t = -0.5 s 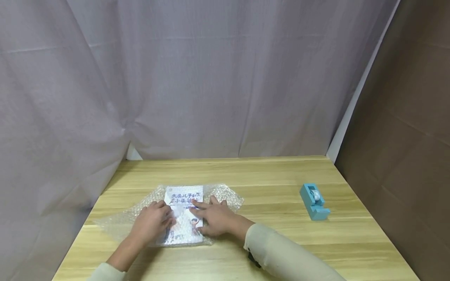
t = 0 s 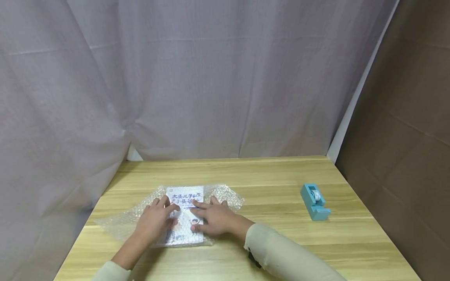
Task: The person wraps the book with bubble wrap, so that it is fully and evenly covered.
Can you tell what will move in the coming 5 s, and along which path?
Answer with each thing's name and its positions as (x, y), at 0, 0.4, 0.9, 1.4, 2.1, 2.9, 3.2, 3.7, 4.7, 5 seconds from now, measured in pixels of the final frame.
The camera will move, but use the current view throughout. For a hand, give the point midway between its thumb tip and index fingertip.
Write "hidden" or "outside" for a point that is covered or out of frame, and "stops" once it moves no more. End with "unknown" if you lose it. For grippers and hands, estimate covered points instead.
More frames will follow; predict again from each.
left hand: (186, 213) (187, 214) (186, 215) (170, 207) (138, 210) (131, 209) (136, 202) (154, 197) (179, 198) (183, 200)

